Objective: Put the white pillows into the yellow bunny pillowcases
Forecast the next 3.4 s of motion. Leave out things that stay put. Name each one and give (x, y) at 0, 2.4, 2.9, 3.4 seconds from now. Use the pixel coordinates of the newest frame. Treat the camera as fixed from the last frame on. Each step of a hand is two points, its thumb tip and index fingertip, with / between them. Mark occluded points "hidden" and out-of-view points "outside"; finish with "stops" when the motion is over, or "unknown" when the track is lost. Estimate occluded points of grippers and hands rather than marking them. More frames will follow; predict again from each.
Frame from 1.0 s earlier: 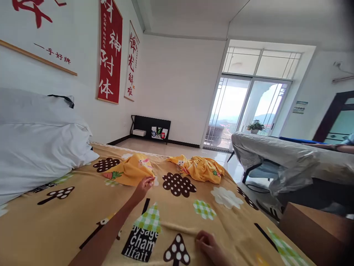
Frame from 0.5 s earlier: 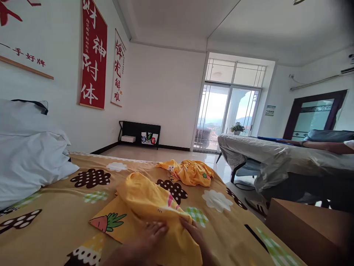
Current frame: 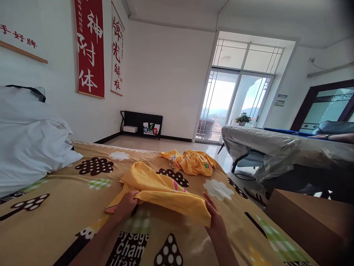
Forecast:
yellow bunny pillowcase: (160, 194) hidden hidden (160, 177)

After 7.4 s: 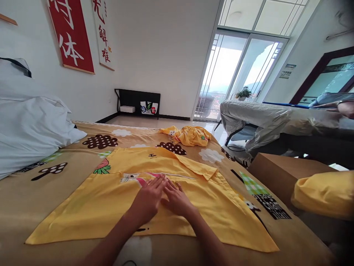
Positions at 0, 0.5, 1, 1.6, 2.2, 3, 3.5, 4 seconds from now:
left hand: (156, 193)/(164, 182) (111, 199)/(112, 187) (132, 161)/(131, 157) (159, 162)/(160, 157) (127, 151)/(125, 150) (125, 154)/(122, 153) (166, 172)/(168, 165) (109, 161)/(111, 157)
right hand: (163, 198)/(162, 183) (204, 187)/(202, 187) (209, 172)/(205, 174) (163, 164)/(162, 158) (197, 158)/(198, 154) (188, 158)/(191, 154) (179, 164)/(178, 159) (208, 171)/(209, 166)

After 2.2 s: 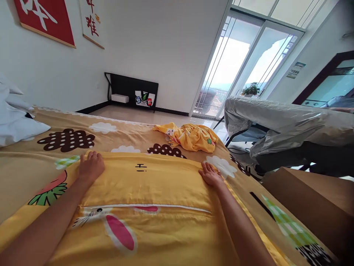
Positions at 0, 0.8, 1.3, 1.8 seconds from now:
left hand: (102, 158)/(101, 155) (99, 163)/(96, 159) (158, 197)/(162, 182) (71, 173)/(77, 165)
right hand: (201, 170)/(202, 163) (190, 168)/(194, 162) (178, 180)/(177, 170) (218, 193)/(218, 182)

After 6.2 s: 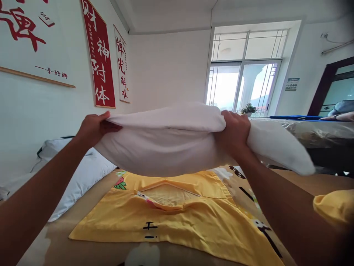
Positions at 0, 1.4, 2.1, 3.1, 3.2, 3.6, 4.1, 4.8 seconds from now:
yellow bunny pillowcase: (169, 211) (169, 211) (169, 211) (169, 211) (169, 211) (169, 211) (160, 207) (140, 192)
white pillow with dark strap: (183, 140) (216, 182) (238, 199) (269, 212) (270, 215) (269, 198) (249, 164) (196, 175)
left hand: (111, 111)/(112, 118) (165, 171)/(163, 164) (167, 178)/(165, 167) unknown
right hand: (217, 122)/(217, 123) (231, 141)/(231, 133) (197, 151)/(195, 150) (172, 191)/(176, 172) (175, 188)/(176, 173) (184, 174)/(181, 170) (206, 142)/(201, 138) (170, 169)/(169, 170)

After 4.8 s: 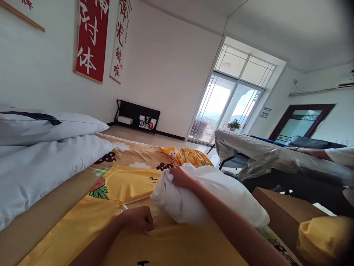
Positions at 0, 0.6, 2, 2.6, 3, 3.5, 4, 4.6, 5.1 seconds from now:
yellow bunny pillowcase: (136, 214) (123, 214) (129, 226) (129, 236) (133, 234) (132, 242) (128, 237) (133, 260) outside
white pillow with dark strap: (207, 194) (205, 200) (206, 205) (203, 202) (202, 197) (201, 202) (206, 202) (207, 207) (212, 211)
left hand: (149, 229)/(143, 231) (136, 204)/(145, 199) (138, 192)/(143, 195) (140, 195)/(143, 194) (136, 193)/(138, 192) (141, 190)/(145, 190) (135, 196)/(143, 198) (135, 224)/(134, 230) (160, 226)/(155, 223)
right hand: (173, 180)/(171, 180) (155, 202)/(153, 201) (145, 195)/(144, 192) (165, 222)/(156, 202) (149, 206)/(148, 193) (145, 216)/(143, 212) (145, 192)/(145, 188) (156, 225)/(149, 214) unknown

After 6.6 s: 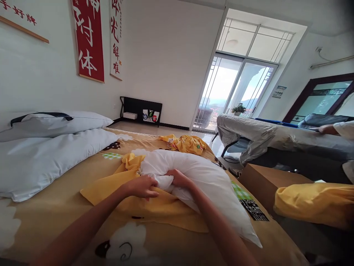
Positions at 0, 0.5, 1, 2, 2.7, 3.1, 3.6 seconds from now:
yellow bunny pillowcase: (138, 199) (137, 198) (139, 199) (122, 209) (117, 208) (117, 210) (123, 200)
white pillow with dark strap: (202, 185) (200, 186) (197, 188) (197, 198) (200, 199) (202, 199) (205, 201)
left hand: (158, 195)/(155, 194) (176, 184)/(170, 190) (163, 180)/(157, 186) (150, 157)/(149, 154) (137, 164)/(136, 162) (132, 160)/(134, 159) (145, 148)/(148, 146)

